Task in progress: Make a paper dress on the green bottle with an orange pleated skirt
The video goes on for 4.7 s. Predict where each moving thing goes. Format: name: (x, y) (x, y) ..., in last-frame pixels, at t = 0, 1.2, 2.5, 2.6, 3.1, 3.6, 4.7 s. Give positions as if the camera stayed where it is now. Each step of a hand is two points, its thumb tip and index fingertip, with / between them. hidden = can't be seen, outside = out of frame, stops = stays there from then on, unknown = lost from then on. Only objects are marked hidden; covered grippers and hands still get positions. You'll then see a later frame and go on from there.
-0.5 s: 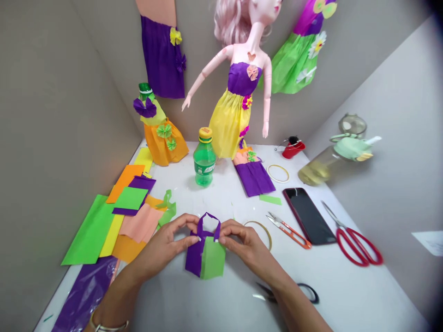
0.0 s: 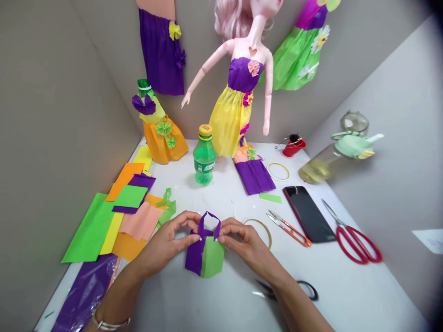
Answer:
purple and green paper bodice with straps: (206, 252) (211, 241) (210, 244) (211, 245) (211, 250) (211, 252) (212, 246)
left hand: (201, 235)/(202, 222) (211, 235)/(215, 237) (210, 233)/(212, 227) (213, 238)/(214, 231) (212, 239)/(211, 243) (211, 238)/(211, 241) (208, 232)/(211, 236)

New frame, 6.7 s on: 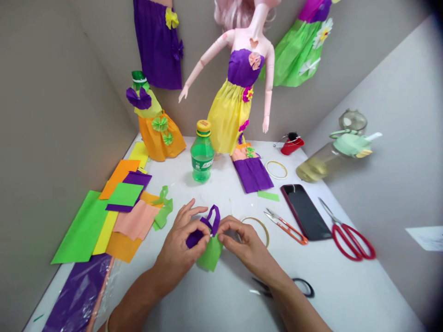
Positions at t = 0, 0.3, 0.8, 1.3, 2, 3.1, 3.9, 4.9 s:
purple and green paper bodice with straps: (208, 245) (208, 246) (212, 258) (212, 255) (207, 245) (209, 245) (209, 246) (199, 253)
left hand: (204, 233)/(208, 238) (200, 227)/(200, 232) (198, 223)/(207, 223) (205, 239)/(202, 240) (209, 231)/(207, 235) (207, 235)/(210, 239) (209, 236)/(208, 238) (197, 235)/(202, 231)
right hand: (219, 235)/(219, 241) (219, 235)/(220, 240) (230, 244)/(229, 245) (230, 241)/(232, 245) (217, 239)/(216, 245) (218, 237)/(215, 242) (221, 235)/(220, 242) (231, 251)/(224, 236)

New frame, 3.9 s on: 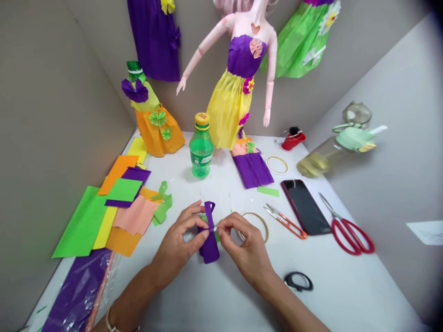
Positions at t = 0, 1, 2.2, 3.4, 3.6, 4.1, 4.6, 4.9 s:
purple and green paper bodice with straps: (208, 241) (198, 246) (211, 233) stops
left hand: (208, 230)/(207, 233) (196, 230)/(200, 226) (202, 223)/(201, 217) (181, 216)/(198, 212) (177, 216)/(190, 219) (168, 193)/(177, 191) (183, 184)/(183, 178) (180, 195)/(183, 197)
right hand: (220, 229)/(219, 237) (230, 245)/(223, 231) (226, 218)/(226, 223) (271, 239)/(271, 246) (270, 238)/(269, 246) (272, 233)/(270, 239) (277, 241)/(272, 244) (276, 243)/(273, 244)

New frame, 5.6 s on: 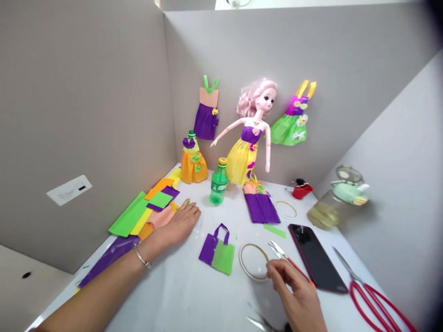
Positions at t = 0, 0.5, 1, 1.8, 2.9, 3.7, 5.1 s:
left hand: (191, 218)/(199, 220) (177, 255)/(191, 241) (186, 237)/(200, 232) (182, 248)/(202, 243) (181, 247)/(188, 245) (189, 244)/(188, 250) (213, 270)/(220, 277)
right hand: (270, 269)/(269, 276) (270, 272)/(270, 277) (268, 268)/(267, 276) (267, 269)/(267, 277) (266, 269)/(267, 276) (267, 270)/(267, 276) (220, 250)/(211, 257)

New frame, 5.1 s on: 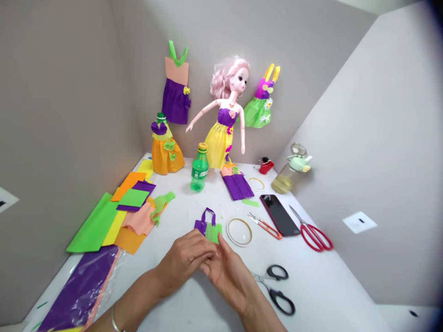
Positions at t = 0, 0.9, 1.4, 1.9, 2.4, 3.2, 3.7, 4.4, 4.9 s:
left hand: (211, 252)/(219, 255) (200, 232)/(202, 229) (202, 234)/(203, 230) (198, 228)/(201, 228) (197, 224)/(199, 227) stops
right hand: (216, 233)/(208, 242) outside outside unknown

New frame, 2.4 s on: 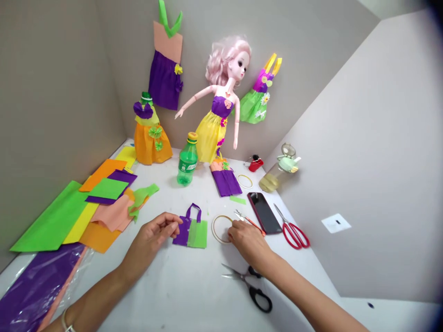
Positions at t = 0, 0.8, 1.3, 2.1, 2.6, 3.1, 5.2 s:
right hand: (233, 235)/(233, 242) (212, 212)/(212, 217) (214, 210)/(211, 213) (229, 206)/(229, 211) (226, 204)/(229, 206) (246, 208)/(248, 214) unknown

